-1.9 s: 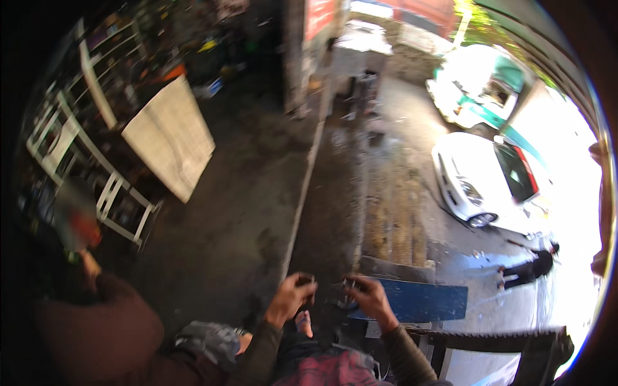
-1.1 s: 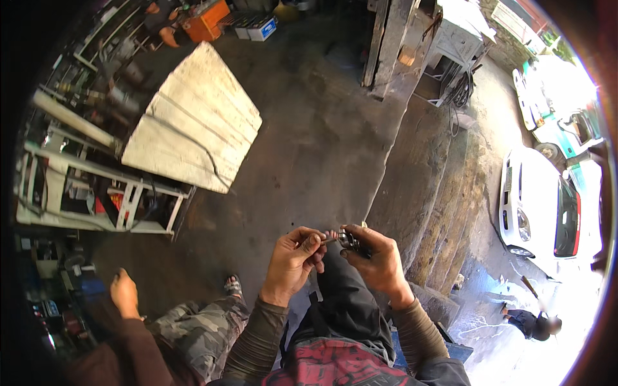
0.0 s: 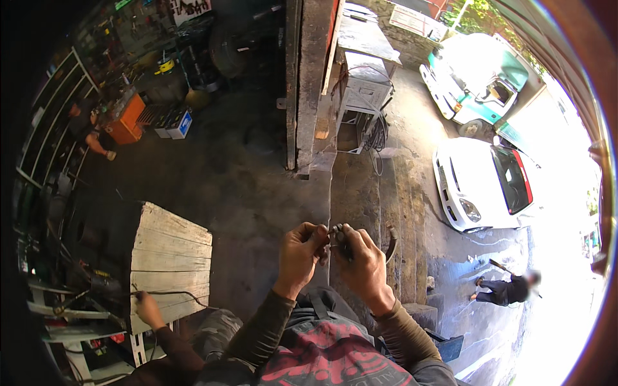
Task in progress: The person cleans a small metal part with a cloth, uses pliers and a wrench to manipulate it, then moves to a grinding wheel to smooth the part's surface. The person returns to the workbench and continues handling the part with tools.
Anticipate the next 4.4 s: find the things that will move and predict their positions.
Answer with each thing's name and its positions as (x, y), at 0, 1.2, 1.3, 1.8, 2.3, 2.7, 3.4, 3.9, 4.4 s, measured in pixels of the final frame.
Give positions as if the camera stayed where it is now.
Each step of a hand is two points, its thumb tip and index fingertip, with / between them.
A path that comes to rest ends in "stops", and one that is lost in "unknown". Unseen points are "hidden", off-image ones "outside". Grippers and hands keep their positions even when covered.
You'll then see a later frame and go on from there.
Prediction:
metal clamp fitting with short black cable: (340, 238) (315, 148) (307, 140) (264, 118) (256, 104) (246, 105) (196, 115) (171, 112) (157, 91)
left hand: (322, 228)/(321, 235) (308, 148)/(309, 155) (300, 142)/(300, 148) (253, 125)/(260, 135) (247, 111)/(254, 116) (245, 109)/(242, 114) (196, 119)/(194, 124) (171, 115)/(168, 121) (154, 91)/(154, 97)
right hand: (337, 248)/(344, 227) (322, 153)/(319, 138) (311, 147)/(307, 132) (270, 122)/(264, 106) (266, 107)/(251, 92) (253, 107)/(237, 94) (202, 116)/(187, 105) (177, 113)/(166, 104) (159, 94)/(156, 86)

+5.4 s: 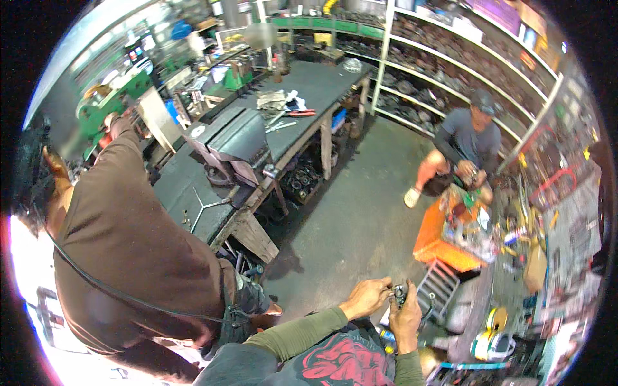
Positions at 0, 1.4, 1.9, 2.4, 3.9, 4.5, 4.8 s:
metal clamp fitting with short black cable: (399, 292) (305, 131) (286, 128) (278, 137) (278, 131) stops
left hand: (391, 292)/(387, 286) (297, 136)/(307, 140) (280, 133)/(288, 134) (273, 144)/(280, 144) (273, 135)/(279, 138) stops
right hand: (394, 302)/(409, 282) (312, 132)/(301, 118) (291, 126)/(279, 121) (281, 130)/(271, 129) (285, 129)/(272, 121) stops

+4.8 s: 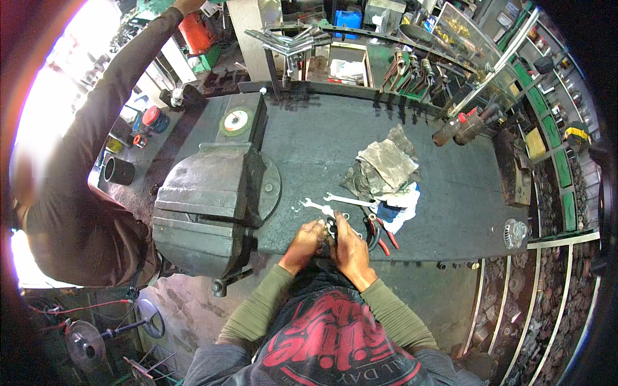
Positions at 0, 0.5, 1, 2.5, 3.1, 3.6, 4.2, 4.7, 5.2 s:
metal clamp fitting with short black cable: (329, 228) (329, 228) (332, 224) (325, 230) (324, 213) (326, 217) (317, 219) (322, 217) (330, 214)
small metal bolt: hidden hidden hidden hidden (344, 215) (337, 215) (329, 218) hidden hidden
left hand: (325, 224)/(323, 231) (325, 222)/(326, 230) (323, 219)/(336, 227) (321, 216)/(343, 214) (324, 207)/(331, 209) (322, 209)/(329, 207) (308, 211)/(312, 203) (315, 213)/(319, 205) (323, 213)/(327, 204)
right hand: (333, 237)/(338, 211) (335, 239)/(338, 211) (335, 235)/(339, 209) (339, 233)/(335, 223) (348, 211)/(351, 205) (341, 211)/(344, 209) (333, 210)/(339, 208) (332, 211)/(339, 208) (338, 214)/(340, 203)

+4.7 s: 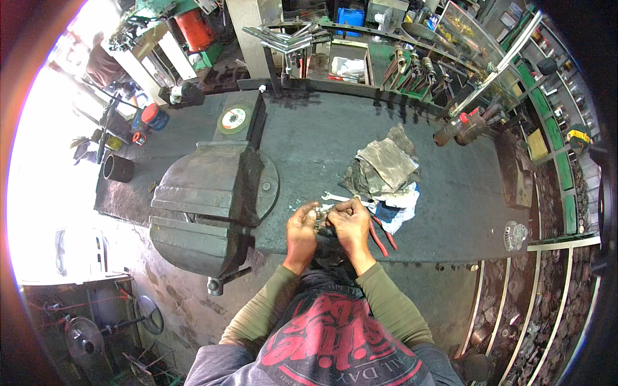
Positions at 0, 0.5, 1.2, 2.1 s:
metal clamp fitting with short black cable: (320, 216) (328, 213) (331, 215) (335, 221)
left hand: (313, 212)/(317, 204) (321, 213)/(326, 203) (324, 214)/(329, 205) (328, 219)/(334, 211)
right hand: (330, 211)/(337, 208) (336, 214)/(339, 203) (339, 213)/(339, 205) (341, 221)/(342, 212)

